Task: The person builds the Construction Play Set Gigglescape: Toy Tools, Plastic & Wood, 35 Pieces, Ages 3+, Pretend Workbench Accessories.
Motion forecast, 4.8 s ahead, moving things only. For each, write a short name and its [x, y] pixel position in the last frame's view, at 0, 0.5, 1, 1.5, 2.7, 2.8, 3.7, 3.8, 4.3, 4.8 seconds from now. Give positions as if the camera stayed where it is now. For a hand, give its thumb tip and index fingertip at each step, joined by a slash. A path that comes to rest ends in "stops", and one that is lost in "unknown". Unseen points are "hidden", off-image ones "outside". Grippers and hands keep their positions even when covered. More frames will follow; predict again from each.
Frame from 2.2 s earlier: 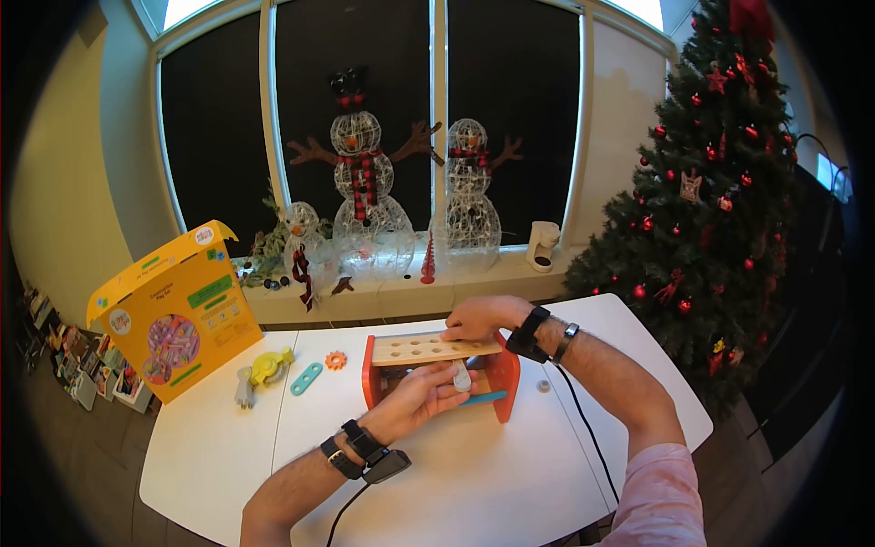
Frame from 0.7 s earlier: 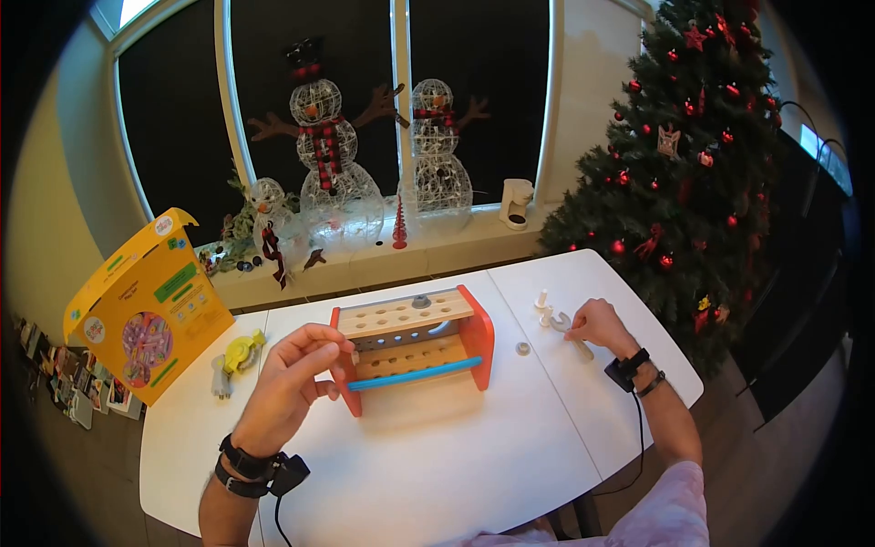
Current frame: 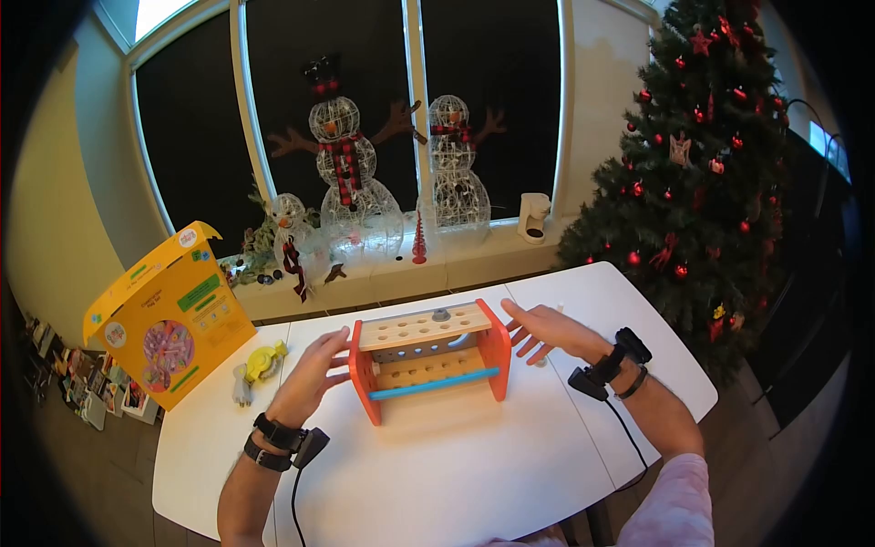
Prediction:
white toy bolt: [562, 328] [562, 328] [562, 328] [562, 328] hidden hidden [562, 325] [563, 325] [564, 315] [543, 316]
left hand: [339, 327]/[347, 329] [352, 346]/[361, 338] [360, 391]/[353, 343] [364, 402]/[359, 363] [332, 383]/[323, 363] [330, 380]/[321, 361] [326, 377]/[318, 360] [322, 374]/[315, 359] [272, 341]/[266, 331] [329, 354]/[323, 344]
right hand: [504, 300]/[511, 331] [493, 322]/[482, 335] [493, 365]/[489, 327] [489, 382]/[488, 327] [541, 331]/[538, 305] [549, 327]/[546, 305] [561, 331]/[565, 315] [560, 331]/[564, 320] [563, 312]/[560, 309] [542, 319]/[539, 315]

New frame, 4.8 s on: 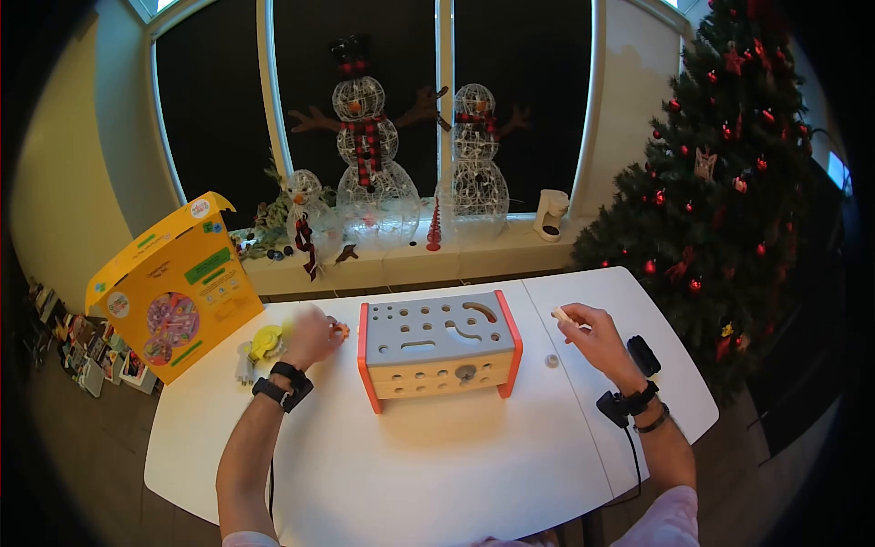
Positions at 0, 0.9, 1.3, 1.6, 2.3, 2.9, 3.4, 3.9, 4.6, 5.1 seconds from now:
white toy bolt: [562, 317] [506, 371] [482, 389] [462, 408] [426, 403] [424, 394] stops
orange toy gear: [340, 330] [313, 317] [395, 370] [422, 375] [421, 370] [417, 369] [414, 376] [422, 379] stops
left hand: [337, 337]/[333, 326] [308, 318]/[307, 308] [385, 375]/[385, 359] [415, 383]/[417, 369] [407, 382]/[410, 367] [406, 377]/[399, 332] [402, 387]/[401, 337] stops
right hand: [560, 321]/[557, 316] [518, 373]/[503, 359] [497, 400]/[489, 381] [471, 423]/[464, 407] [427, 411]/[428, 404] [422, 401]/[423, 393] [422, 401]/[423, 384] [422, 398]/[422, 347] [423, 393]/[421, 348] [456, 404]/[476, 390]

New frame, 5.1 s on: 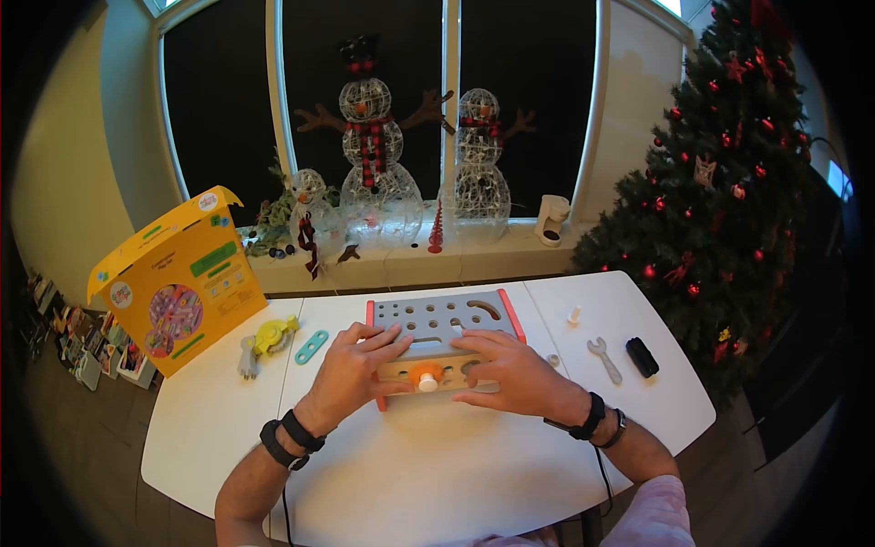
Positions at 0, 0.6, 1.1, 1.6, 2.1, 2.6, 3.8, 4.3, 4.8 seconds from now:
white toy bolt: [573, 317] [573, 317] [568, 307] [565, 299] [562, 292] [510, 307] [505, 319] stops
right hand: [461, 398]/[480, 385] [486, 392]/[494, 381] [564, 304]/[563, 297] [577, 311]/[570, 306] [566, 297]/[564, 287] [509, 314]/[508, 293] [491, 335]/[493, 311] [500, 332]/[492, 300] [499, 327]/[494, 310]

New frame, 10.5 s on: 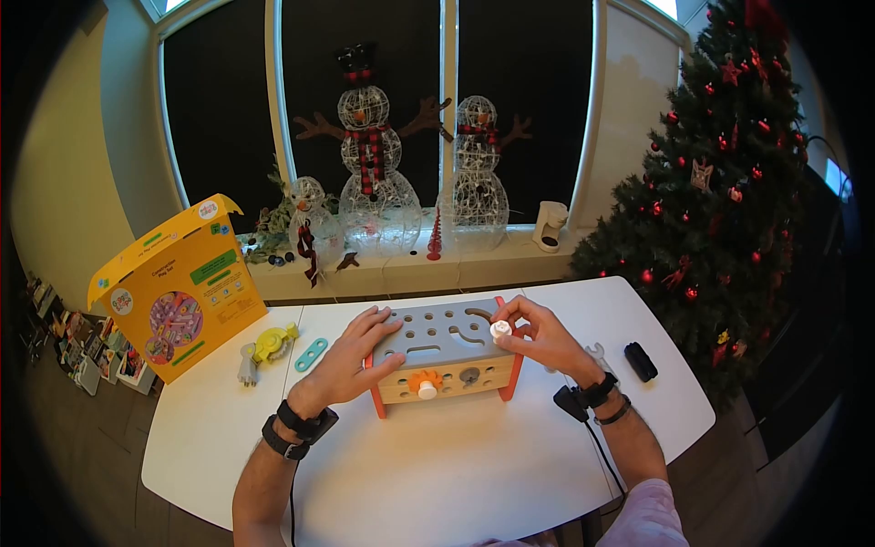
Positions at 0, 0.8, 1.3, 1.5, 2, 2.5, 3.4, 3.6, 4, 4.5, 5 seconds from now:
yellow and grey toy circular saw: [267, 350] [267, 350] [267, 350] [267, 350] [267, 350] [267, 350] [267, 350] [271, 345] [274, 346] [317, 275] [378, 285]
right hand: [498, 336]/[497, 320] [498, 337]/[496, 320] [496, 337]/[498, 320] [495, 336]/[499, 321] [495, 336]/[499, 320] [496, 338]/[497, 321] [489, 372]/[493, 302] [491, 371]/[493, 303] unknown

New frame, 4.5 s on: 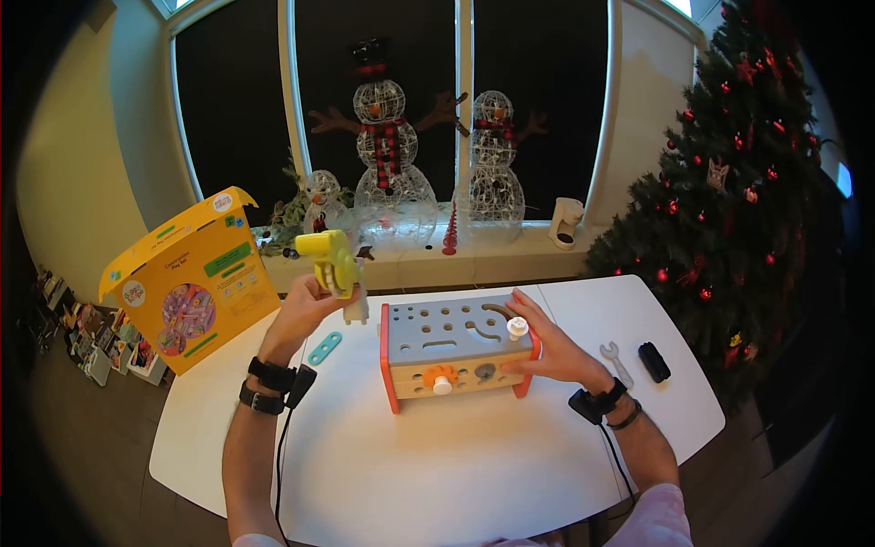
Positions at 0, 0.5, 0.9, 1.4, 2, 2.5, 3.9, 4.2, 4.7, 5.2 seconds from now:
white toy bolt: [442, 386] [442, 386] [442, 386] [443, 385] [460, 378] [475, 369] [482, 362] stops
white toy bolt: [517, 328] [517, 328] [517, 328] [517, 327] [514, 308] [508, 291] [504, 284] stops
orange toy gear: [440, 377] [440, 377] [440, 377] [441, 377] [454, 371] [469, 363] [476, 360] stops
yellow and grey toy circular saw: [335, 268] [395, 279] [399, 295] [400, 297] [409, 299] [422, 302] [430, 305] stops
left hand: [354, 289]/[355, 279] [397, 298]/[402, 278] [402, 305]/[404, 286] [398, 309]/[406, 279] [402, 312]/[398, 283] [408, 311]/[396, 302] [412, 317]/[396, 309] [407, 320]/[397, 308] [416, 322]/[398, 311] [382, 330]/[372, 299]

